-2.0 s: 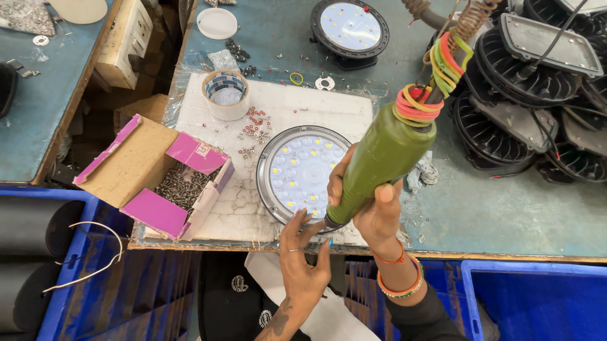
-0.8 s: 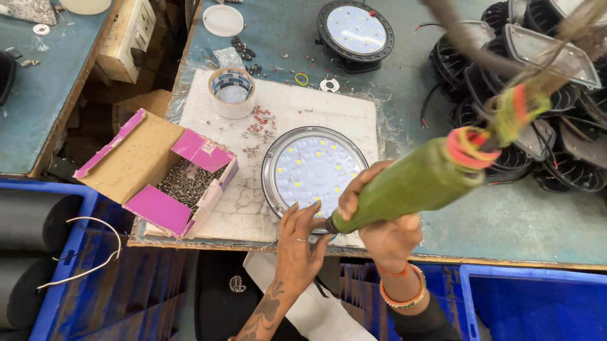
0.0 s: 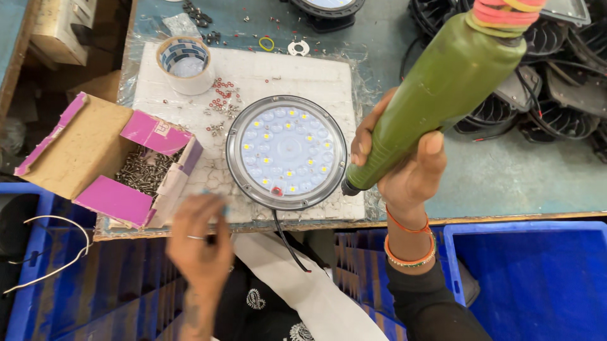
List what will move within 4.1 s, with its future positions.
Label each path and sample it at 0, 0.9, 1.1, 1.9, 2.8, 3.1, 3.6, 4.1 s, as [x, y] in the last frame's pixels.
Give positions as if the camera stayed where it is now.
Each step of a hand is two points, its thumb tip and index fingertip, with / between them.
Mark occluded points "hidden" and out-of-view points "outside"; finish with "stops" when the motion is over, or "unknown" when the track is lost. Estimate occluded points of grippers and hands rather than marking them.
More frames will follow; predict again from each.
green electric screwdriver: [432, 95] [424, 110] [427, 109] [426, 80] [396, 96] [387, 102] [367, 135] [358, 138]
left hand: [221, 211]/[221, 198] [152, 166]/[155, 162] [151, 167]/[153, 160] [282, 211]/[287, 201] [292, 209]/[293, 200] [298, 211]/[299, 200] [303, 228]/[304, 207] [304, 224]/[304, 206]
right hand: [446, 140]/[383, 114] [445, 137]/[387, 121] [447, 139]/[387, 115] [467, 132]/[355, 114] [419, 145]/[337, 117] [406, 149]/[339, 122] [373, 169]/[332, 136] [357, 172]/[322, 147]

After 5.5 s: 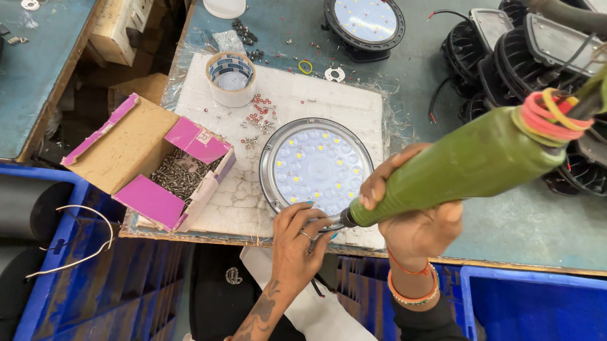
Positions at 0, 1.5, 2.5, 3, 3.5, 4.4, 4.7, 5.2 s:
green electric screwdriver: [453, 170] [445, 139] [438, 142] [478, 145] [486, 145] [476, 147] [466, 149] [474, 145]
small metal screw: hidden hidden hidden hidden hidden [342, 228] [342, 226] [344, 214]
left hand: [330, 235]/[329, 223] [335, 200]/[334, 191] [335, 199]/[332, 188] [324, 222]/[336, 210] [326, 227]/[332, 211] [337, 230]/[320, 212] [337, 229]/[329, 218] [341, 221]/[343, 211]
right hand: [461, 200]/[400, 170] [453, 170]/[404, 138] [450, 169]/[397, 147] [497, 178]/[430, 149] [501, 184]/[430, 150] [510, 191]/[412, 161] [497, 190]/[404, 159] [503, 178]/[420, 151]

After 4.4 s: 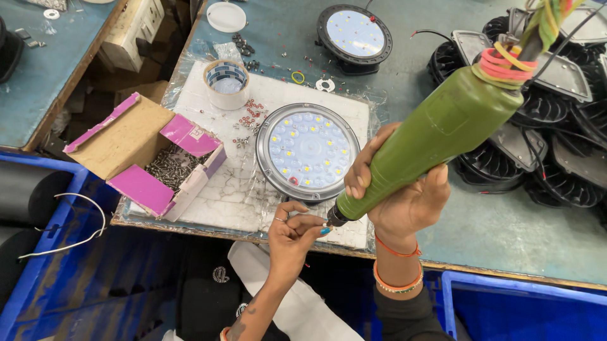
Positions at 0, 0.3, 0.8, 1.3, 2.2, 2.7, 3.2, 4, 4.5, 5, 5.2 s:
green electric screwdriver: [429, 137] [420, 138] [431, 138] [416, 127] [417, 142] [447, 134] [433, 131] [424, 123] [422, 122] stops
small metal screw: [324, 225] [324, 223] [325, 209] hidden hidden hidden hidden [328, 210] [326, 209] [329, 205] hidden
left hand: [320, 228]/[305, 210] [319, 225]/[312, 215] [322, 216]/[324, 205] [317, 206]/[320, 192] [315, 212]/[317, 198] [318, 212]/[315, 203] [315, 226]/[320, 217] [323, 214]/[303, 202] [320, 213]/[306, 203] [323, 209]/[321, 197] [323, 201]/[322, 183]
right hand: [454, 172]/[379, 152] [442, 171]/[372, 150] [452, 165]/[388, 146] [437, 154]/[384, 135] [426, 166]/[392, 139] [454, 167]/[404, 142] [455, 154]/[393, 138] [451, 149]/[382, 132] [448, 150]/[378, 131] [445, 151]/[378, 128] [437, 149]/[378, 124]

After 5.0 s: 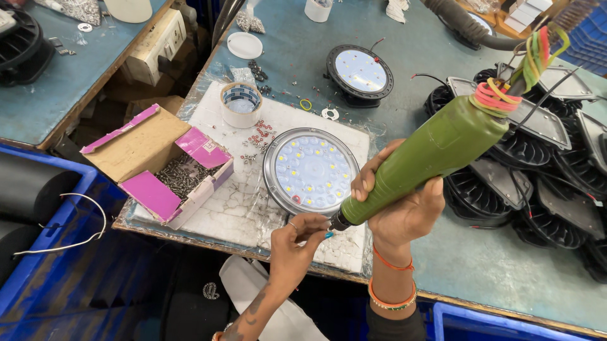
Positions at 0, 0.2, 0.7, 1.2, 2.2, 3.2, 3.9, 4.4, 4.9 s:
green electric screwdriver: [425, 158] [424, 155] [400, 150] [411, 163] [415, 172] [396, 156] [397, 160] [397, 164] [455, 160]
left hand: [324, 232]/[323, 220] [325, 224]/[326, 207] [318, 214]/[316, 187] [321, 217]/[308, 192] [321, 216]/[309, 195] [327, 220]/[319, 196] [321, 208]/[318, 180] [324, 218]/[319, 182] [305, 142]/[298, 124]
right hand: [447, 184]/[385, 159] [440, 181]/[385, 155] [411, 171]/[371, 151] [417, 185]/[385, 159] [425, 192]/[386, 172] [395, 175]/[366, 159] [403, 177]/[375, 158] [407, 174]/[374, 162] [473, 184]/[425, 157]

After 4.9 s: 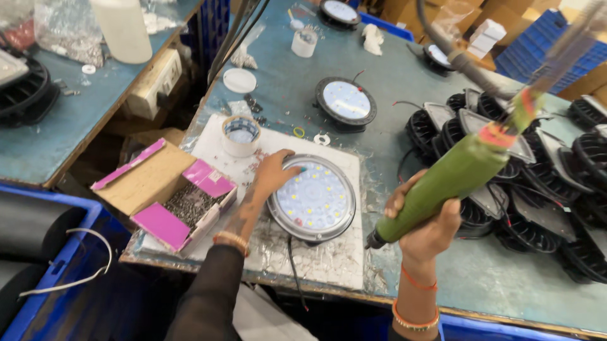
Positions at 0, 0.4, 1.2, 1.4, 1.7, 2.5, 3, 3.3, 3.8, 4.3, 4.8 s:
green electric screwdriver: [441, 186] [433, 191] [429, 196] [423, 193] [408, 195] [429, 180] [421, 174] [413, 167] stops
round LED light with clear lens cover: [312, 196] [311, 208] [316, 206] stops
left hand: [301, 170]/[293, 153] [282, 194]/[270, 180] [198, 193]/[202, 193] [198, 193]/[200, 191] [195, 202]/[199, 200] [180, 185]/[183, 175] [294, 245]/[297, 231] [307, 248]/[307, 237] [306, 250]/[305, 240] [309, 249]/[317, 244] [308, 247]/[310, 235]
right hand: [459, 206]/[415, 183] [448, 208]/[411, 185] [447, 214]/[407, 197] [442, 214]/[403, 197] [432, 204]/[396, 192] [450, 199]/[400, 184] [448, 203]/[379, 186] [440, 195]/[371, 180] [442, 201]/[374, 178] [446, 198]/[378, 180] [439, 198]/[373, 180]

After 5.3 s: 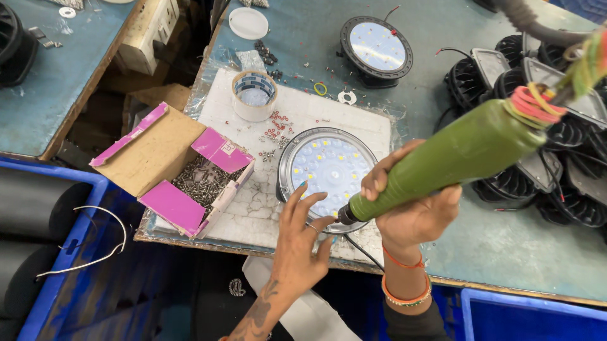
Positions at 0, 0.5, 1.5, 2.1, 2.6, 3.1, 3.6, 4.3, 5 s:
green electric screwdriver: [446, 158] [433, 164] [419, 167] [416, 174] [422, 171] [433, 168] [447, 180] [459, 155] [511, 175]
left hand: [327, 241]/[334, 223] [331, 242]/[331, 223] [332, 241]/[331, 222] [322, 228]/[324, 195] [321, 197]/[331, 179] [324, 197]/[332, 178] [333, 197]/[336, 176] [333, 201]/[337, 178] [310, 147]/[298, 129]
right hand: [464, 192]/[399, 161] [447, 197]/[391, 167] [427, 201]/[380, 170] [426, 206]/[377, 173] [432, 195]/[382, 172] [456, 185]/[390, 175] [464, 205]/[404, 177] [485, 177]/[422, 163] [541, 203]/[467, 172]

